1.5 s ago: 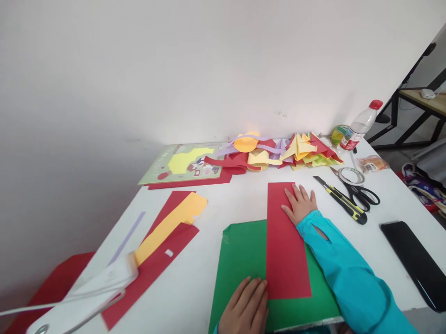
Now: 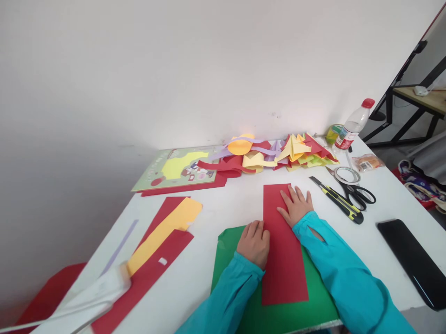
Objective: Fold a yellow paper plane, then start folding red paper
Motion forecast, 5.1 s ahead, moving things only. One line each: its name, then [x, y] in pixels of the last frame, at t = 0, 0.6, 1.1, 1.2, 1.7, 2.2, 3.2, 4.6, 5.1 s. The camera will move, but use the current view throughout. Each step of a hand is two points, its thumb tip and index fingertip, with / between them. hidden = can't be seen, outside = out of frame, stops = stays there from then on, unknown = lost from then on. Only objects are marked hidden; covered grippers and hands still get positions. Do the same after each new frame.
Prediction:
red rectangular paper sheet: [283, 243] [283, 243] [283, 243] [283, 243] [282, 243] [282, 244] [282, 243] [271, 245] [267, 239]
left hand: [263, 235]/[267, 234] [260, 232]/[265, 231] [261, 222]/[266, 221] [262, 220]/[267, 218] [264, 207]/[267, 203] [263, 198]/[267, 192] [260, 216]/[266, 209] [240, 284]/[239, 282] [237, 288]/[240, 295]

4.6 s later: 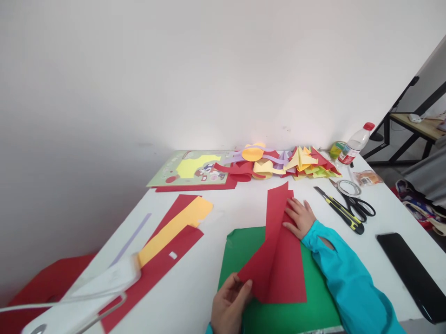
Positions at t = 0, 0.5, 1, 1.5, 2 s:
left hand: [251, 278]/[247, 279] [247, 283]/[247, 293] [244, 270]/[243, 275] [281, 221]/[277, 203] [274, 207]/[276, 199]
right hand: [284, 221]/[283, 206] [288, 217]/[290, 208] [270, 250]/[267, 220] [283, 225]/[283, 206] [293, 202]/[302, 189]

